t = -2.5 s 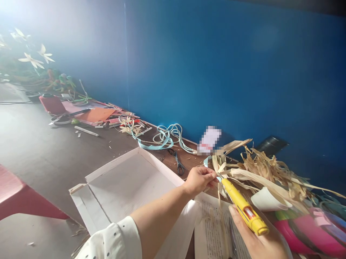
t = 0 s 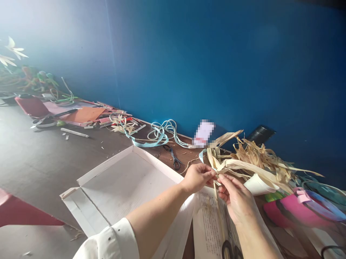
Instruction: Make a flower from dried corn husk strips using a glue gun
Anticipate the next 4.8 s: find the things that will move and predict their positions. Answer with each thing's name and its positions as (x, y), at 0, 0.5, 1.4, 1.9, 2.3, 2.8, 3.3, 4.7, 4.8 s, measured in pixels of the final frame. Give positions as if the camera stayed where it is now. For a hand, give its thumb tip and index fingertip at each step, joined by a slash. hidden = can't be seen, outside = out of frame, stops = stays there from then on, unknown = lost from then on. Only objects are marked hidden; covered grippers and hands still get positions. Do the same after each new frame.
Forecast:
left hand: (220, 171)/(216, 176) (220, 172)/(215, 177) (217, 174)/(215, 177) (214, 176)/(215, 177) (213, 176)/(214, 178) (212, 176)/(213, 178) (215, 173)/(213, 176) (211, 171)/(210, 174) (212, 171)/(210, 174)

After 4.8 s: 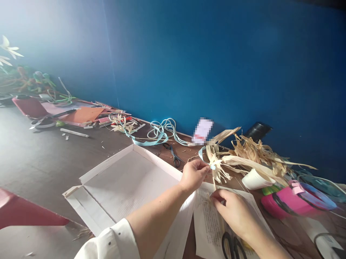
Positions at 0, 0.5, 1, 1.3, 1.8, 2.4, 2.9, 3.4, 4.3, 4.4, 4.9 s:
right hand: (213, 199)/(215, 201) (205, 175)/(207, 172) (208, 172)/(206, 172) (209, 172)/(207, 171) (209, 170)/(208, 169) (212, 173)/(212, 172) (211, 171)/(216, 169) (211, 172)/(212, 168) (213, 173)/(216, 169) stops

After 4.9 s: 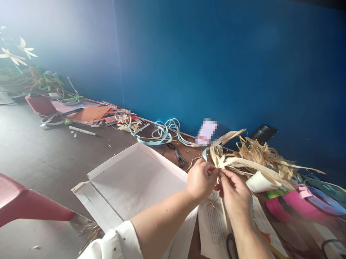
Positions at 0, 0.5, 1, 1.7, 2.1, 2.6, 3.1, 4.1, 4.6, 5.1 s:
left hand: (215, 170)/(217, 174) (215, 172)/(215, 177) (215, 173)/(216, 179) (215, 174)/(217, 181) (215, 172)/(215, 178) (214, 174)/(216, 177) (218, 173)/(218, 176) (222, 171)/(216, 174) stops

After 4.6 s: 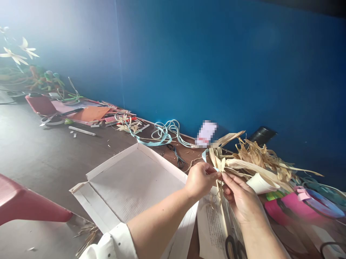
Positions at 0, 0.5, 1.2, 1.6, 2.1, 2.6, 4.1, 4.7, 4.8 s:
corn husk flower: (221, 168) (221, 169) (223, 167) (224, 170) (226, 170) (225, 170) (223, 175) stops
left hand: (221, 174)/(216, 177) (223, 173)/(218, 176) (226, 171)/(219, 170) (229, 171)/(225, 171) (229, 173)/(227, 175) (227, 172)/(225, 175) (226, 170)/(218, 173) stops

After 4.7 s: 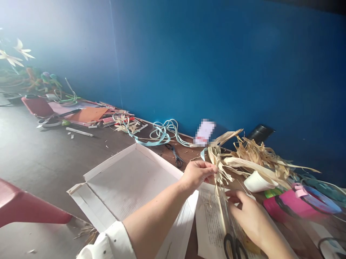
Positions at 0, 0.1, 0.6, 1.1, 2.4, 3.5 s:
small corn husk strip: hidden (232, 189) (237, 188) (235, 179) (230, 181) (232, 181)
left hand: (223, 168)/(217, 171) (224, 168)/(218, 172) (228, 177)/(221, 180) (228, 178)/(224, 181) (230, 180)/(225, 183) (231, 181)/(225, 183)
right hand: (228, 200)/(224, 196) (231, 195)/(229, 193) (237, 190)/(238, 189) (239, 181)/(236, 181) (231, 178)/(231, 181) (232, 179)/(233, 184)

